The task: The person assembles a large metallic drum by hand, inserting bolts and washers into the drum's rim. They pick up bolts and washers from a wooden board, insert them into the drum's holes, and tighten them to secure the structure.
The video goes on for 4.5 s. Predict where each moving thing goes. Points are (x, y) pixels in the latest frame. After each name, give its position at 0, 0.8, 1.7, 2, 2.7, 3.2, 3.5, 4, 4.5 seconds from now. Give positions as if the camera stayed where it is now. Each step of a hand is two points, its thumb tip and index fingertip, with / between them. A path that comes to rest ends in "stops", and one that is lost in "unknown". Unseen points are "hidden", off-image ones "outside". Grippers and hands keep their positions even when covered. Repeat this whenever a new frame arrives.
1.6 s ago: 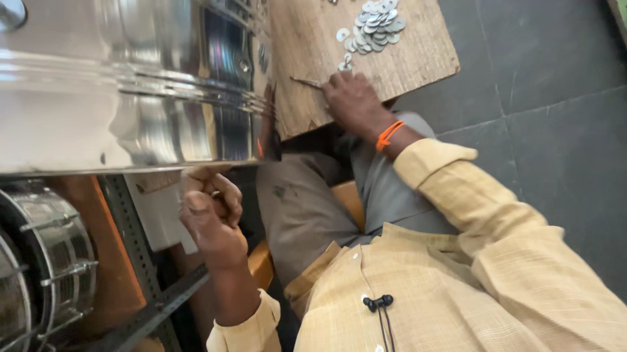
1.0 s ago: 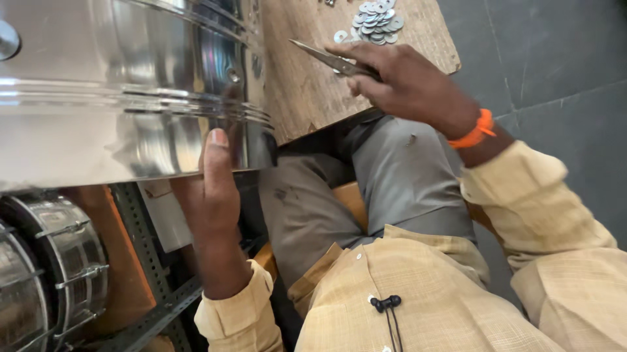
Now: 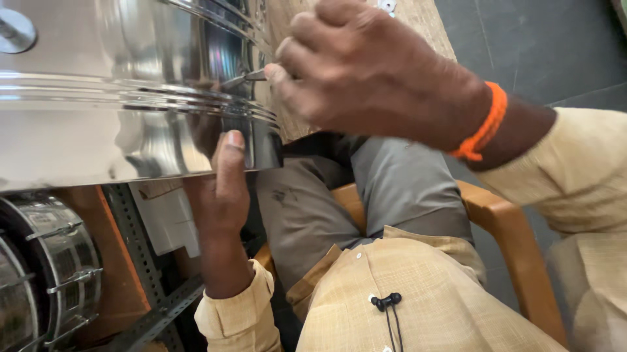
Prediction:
large steel drum shell: (132, 78) (108, 65) (97, 57) (96, 54) (104, 54) (97, 58) stops
blue-handled scissors: (257, 75) (274, 59) (264, 61) (289, 64) (263, 88) (300, 91) (315, 92) (332, 94) (332, 94)
small square nut: hidden hidden hidden hidden hidden hidden hidden (228, 201) (235, 216)
left hand: (236, 142)/(217, 100) (221, 139)/(206, 106) (218, 146)/(208, 116) (224, 145)/(214, 117) (220, 127)/(211, 99) (214, 126)/(193, 91) (214, 125)/(188, 99) (234, 198)/(238, 179) (238, 213)/(230, 194)
right hand: (300, 72)/(307, 67) (300, 56)/(278, 53) (281, 57)/(272, 54) (293, 61)/(283, 66) (303, 101)/(296, 82) (246, 75)/(224, 62) (362, 71)/(339, 52) (344, 77)/(329, 67) (347, 66)/(344, 63)

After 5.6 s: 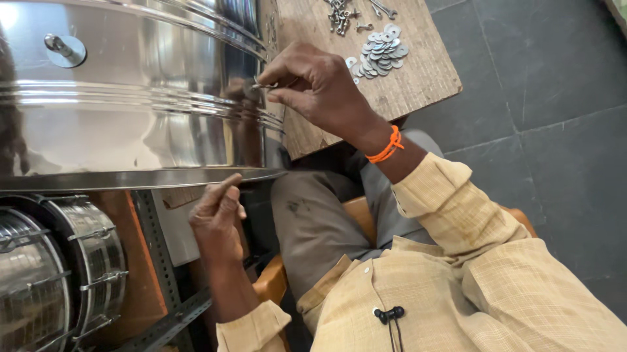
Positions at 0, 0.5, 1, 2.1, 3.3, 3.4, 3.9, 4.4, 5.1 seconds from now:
large steel drum shell: (135, 80) (126, 66) (112, 58) (115, 54) (101, 5) (113, 12) (102, 19) (107, 35) (108, 29)
metal bolt with washer: (260, 87) (260, 83) (261, 87) (253, 90) (260, 85) (264, 87) (261, 89) (256, 101) (262, 92)
left hand: (234, 188)/(235, 178) (247, 103)/(240, 90) (256, 92)/(262, 86) (250, 103)/(251, 93) (252, 104)/(254, 85) (260, 100)/(262, 85) (257, 100)/(259, 86) (256, 106)/(255, 89) (263, 106)/(258, 86)
right hand: (270, 95)/(266, 81) (272, 84)/(265, 73) (272, 83)/(265, 78) (259, 95)/(271, 85) (268, 85)/(275, 89) (271, 86)/(276, 88) (274, 91)/(272, 85) (269, 99)/(287, 90) (276, 102)/(290, 86)

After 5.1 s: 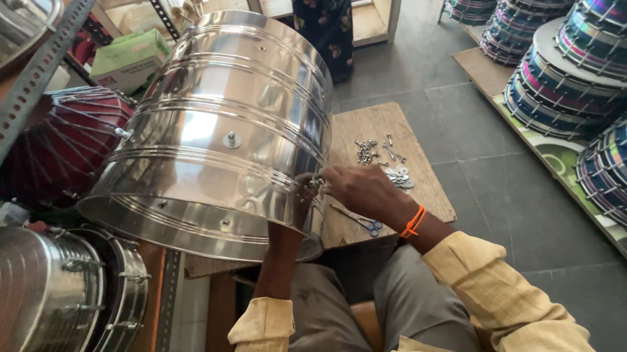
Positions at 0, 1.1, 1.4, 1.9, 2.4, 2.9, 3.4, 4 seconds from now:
left hand: (309, 194)/(309, 179) (301, 202)/(303, 182) (300, 199)/(301, 182) (300, 199)/(303, 182) (300, 196)/(306, 183) (305, 195)/(310, 183) (299, 192)/(303, 178) (283, 203)/(300, 182)

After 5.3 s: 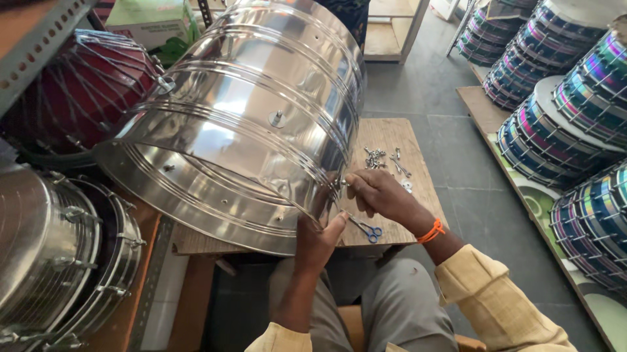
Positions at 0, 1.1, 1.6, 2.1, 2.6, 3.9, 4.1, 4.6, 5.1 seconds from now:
large steel drum shell: (250, 119) (245, 107) (245, 115) (248, 113) (247, 108) (242, 112) (246, 113) (248, 119) (254, 112)
left hand: (343, 215)/(332, 178) (327, 214)/(319, 183) (330, 218)/(322, 176) (333, 217)/(319, 180) (337, 223)/(323, 173) (318, 183)/(327, 179) (320, 182)/(324, 182) (324, 188)/(327, 184) (335, 180)/(337, 176)
right hand: (346, 178)/(353, 190) (339, 185)/(342, 182) (335, 181)/(343, 187) (342, 180)/(346, 189) (336, 182)/(346, 181) (338, 190)/(347, 183) (336, 184)/(344, 195) (338, 191)/(349, 185) (340, 183)/(342, 184)

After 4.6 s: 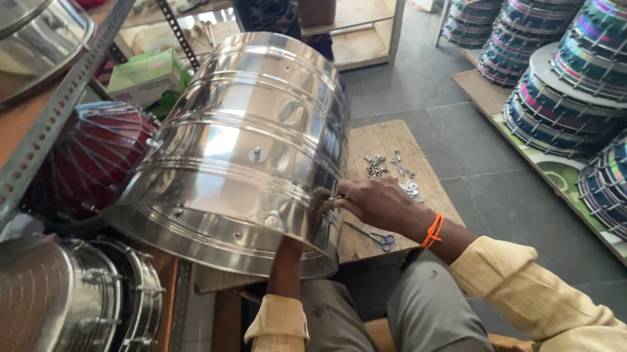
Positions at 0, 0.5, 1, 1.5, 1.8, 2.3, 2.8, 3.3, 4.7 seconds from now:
large steel drum shell: (245, 152) (248, 145) (243, 147) (236, 152) (233, 157) (233, 170) (234, 184) (228, 185) (227, 165)
left hand: (328, 202)/(331, 198) (335, 193)/(338, 189) (340, 193)/(344, 193) (310, 194)/(330, 190) (330, 199)/(337, 194) (337, 199)/(339, 188) (334, 199)/(340, 189) (338, 209)/(340, 195) (338, 194)/(345, 184)
right hand: (337, 204)/(347, 196) (337, 196)/(341, 197) (341, 190)/(351, 205) (351, 204)/(348, 188) (350, 196)/(346, 191) (346, 203)/(358, 197) (341, 199)/(354, 203) (343, 194)/(355, 211) (348, 199)/(346, 186)

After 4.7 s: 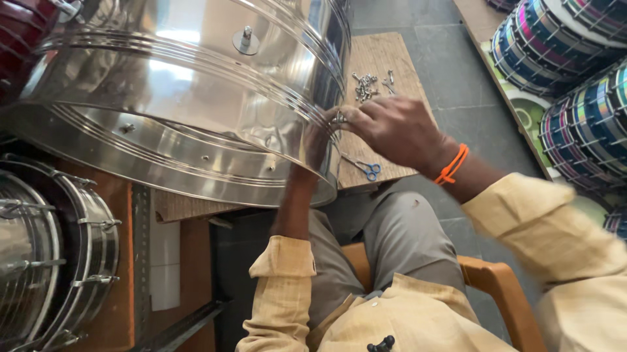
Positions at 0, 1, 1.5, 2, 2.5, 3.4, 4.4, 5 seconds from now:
large steel drum shell: (191, 68) (194, 56) (203, 63) (204, 68) (199, 59) (190, 56) (207, 42) (219, 35)
metal bolt with washer: (338, 119) (334, 123) (342, 117) (346, 127) (344, 119) (332, 108) (337, 111) (344, 113)
left hand: (327, 122)/(336, 111) (321, 119)/(323, 117) (332, 116)/(340, 114) (344, 129)/(343, 129) (335, 128)/(340, 116) (320, 107)/(329, 114) (327, 111)/(329, 112) (336, 118)/(337, 108)
right hand: (347, 127)/(346, 111) (343, 123)/(360, 118) (348, 115)/(363, 138) (351, 126)/(361, 147) (360, 127)/(358, 115) (344, 106)/(340, 105) (343, 110)/(345, 109) (349, 115)/(350, 110)

